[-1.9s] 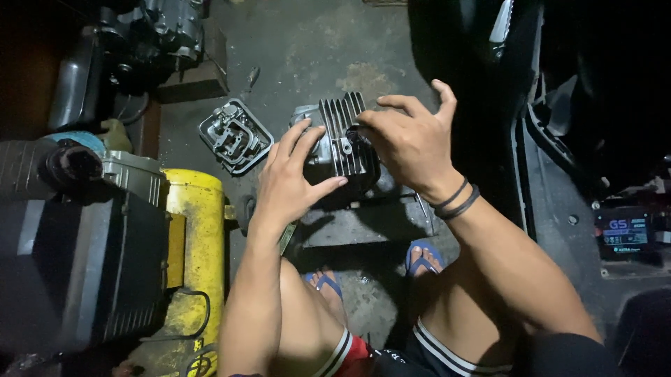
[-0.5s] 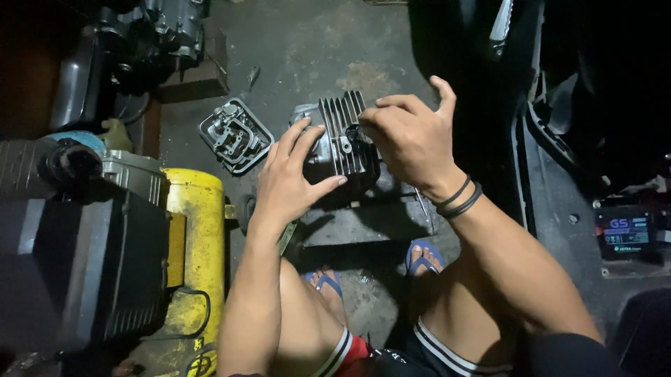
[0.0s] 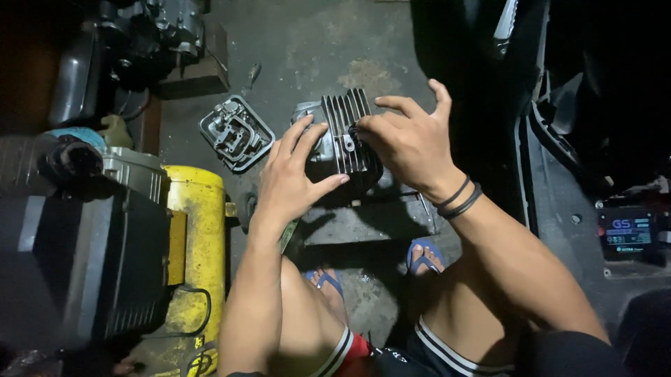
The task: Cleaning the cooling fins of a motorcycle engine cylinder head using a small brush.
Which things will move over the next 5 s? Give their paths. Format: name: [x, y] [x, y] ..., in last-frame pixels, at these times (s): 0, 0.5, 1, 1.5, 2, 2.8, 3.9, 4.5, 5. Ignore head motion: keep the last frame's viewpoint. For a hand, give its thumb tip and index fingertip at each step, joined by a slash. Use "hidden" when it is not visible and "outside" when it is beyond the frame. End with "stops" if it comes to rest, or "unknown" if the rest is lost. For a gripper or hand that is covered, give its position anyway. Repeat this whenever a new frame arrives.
left hand: [348, 179]/[326, 125] [347, 181]/[325, 126] [346, 184]/[326, 130] [346, 185]/[326, 131] [345, 187]/[325, 132] [345, 189]/[326, 134] [344, 191]/[327, 137] [343, 194]/[325, 140] [343, 196]/[326, 142]
right hand: [359, 126]/[363, 123] [362, 124]/[379, 132] [373, 142]/[377, 139] [361, 132]/[378, 132] [370, 139]/[383, 130] [371, 139]/[382, 132] [372, 142]/[381, 140] [373, 152]/[376, 140] [369, 146]/[389, 151]

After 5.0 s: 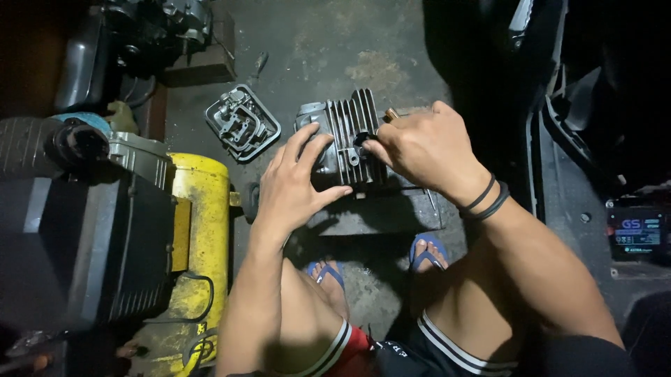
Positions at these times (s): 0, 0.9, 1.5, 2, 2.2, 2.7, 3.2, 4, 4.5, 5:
finned metal cylinder head: [343, 143] [341, 155] stops
left hand: [348, 192]/[332, 137] [341, 211]/[325, 156] stops
right hand: [376, 142]/[396, 146] [376, 160]/[388, 158] [359, 182]/[337, 156] [378, 157]/[389, 157] [370, 170]/[395, 173] [381, 176]/[384, 166] [369, 164]/[386, 163] [370, 169]/[372, 155] [380, 154]/[387, 160] [362, 155]/[386, 159]

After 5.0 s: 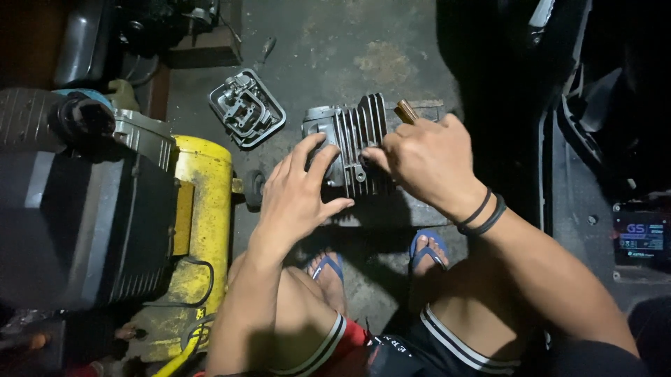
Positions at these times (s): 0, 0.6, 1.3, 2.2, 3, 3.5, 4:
right hand: [372, 150]/[396, 155] [390, 149]/[401, 150] [391, 161]/[398, 159] [389, 168]/[399, 164] [388, 165]/[394, 162] [376, 169]/[395, 181] [397, 148]/[421, 168]

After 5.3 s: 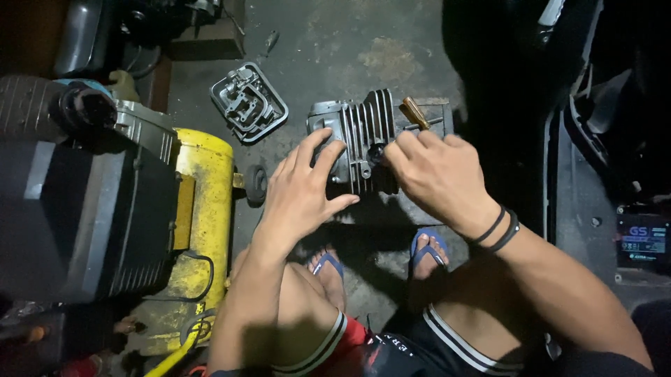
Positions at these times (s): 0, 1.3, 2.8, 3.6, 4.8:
left hand: [353, 200]/[342, 143] [354, 201]/[343, 142] [352, 202]/[341, 145] [352, 202]/[341, 143] outside
right hand: [395, 151]/[403, 157] [396, 159]/[405, 165] [392, 161]/[400, 164] [396, 171]/[398, 162] [389, 154]/[402, 155]

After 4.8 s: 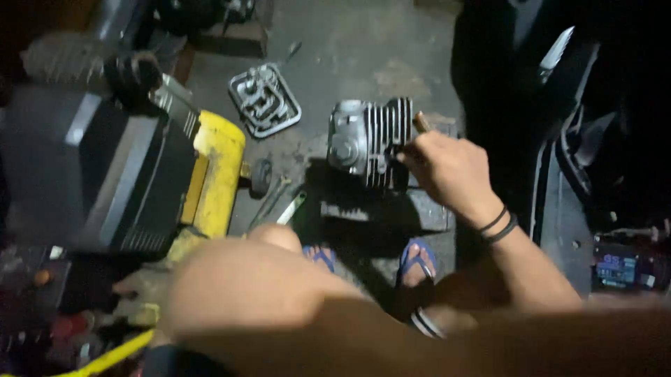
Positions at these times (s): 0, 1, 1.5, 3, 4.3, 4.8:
finned metal cylinder head: [369, 142] [373, 149] [375, 135] [383, 131] stops
left hand: [487, 367]/[546, 325] [384, 147]/[380, 113] [380, 108]/[381, 93] [375, 108]/[379, 101] [371, 118]/[376, 109] [374, 120]/[375, 109]
right hand: [406, 159]/[417, 162] [407, 158]/[421, 157] [445, 121]/[449, 119] [423, 132]/[411, 115] [409, 136]/[402, 134] [413, 136]/[410, 127]

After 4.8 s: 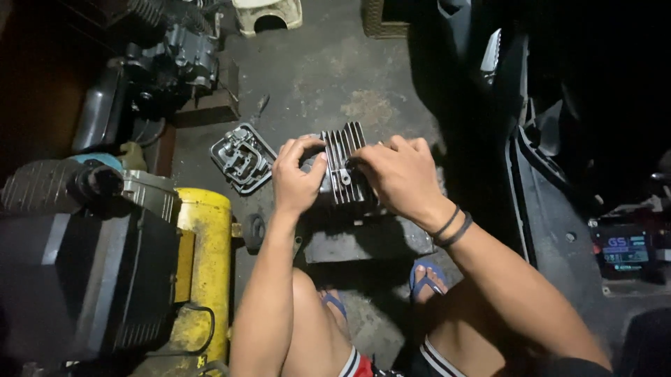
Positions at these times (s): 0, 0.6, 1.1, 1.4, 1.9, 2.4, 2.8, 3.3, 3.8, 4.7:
finned metal cylinder head: [337, 167] [333, 169] [332, 178] [332, 182] [329, 180] [328, 177] [326, 178] [325, 179] [327, 176] [321, 178]
left hand: [326, 158]/[325, 147] [325, 161]/[324, 149] [324, 166]/[328, 155] [322, 166]/[326, 156] [329, 173]/[324, 159] [350, 197]/[350, 180] [348, 193]/[351, 186] [360, 184]/[342, 182] [346, 195]/[334, 199] [347, 196]/[340, 192]
right hand: [363, 165]/[357, 158] [356, 172]/[352, 170] [356, 186]/[353, 176] [351, 187]/[364, 183] [351, 181]/[370, 185] [352, 197]/[352, 184] [357, 197]/[353, 178] [365, 194]/[363, 180] [361, 194]/[365, 179] [356, 201]/[365, 188]

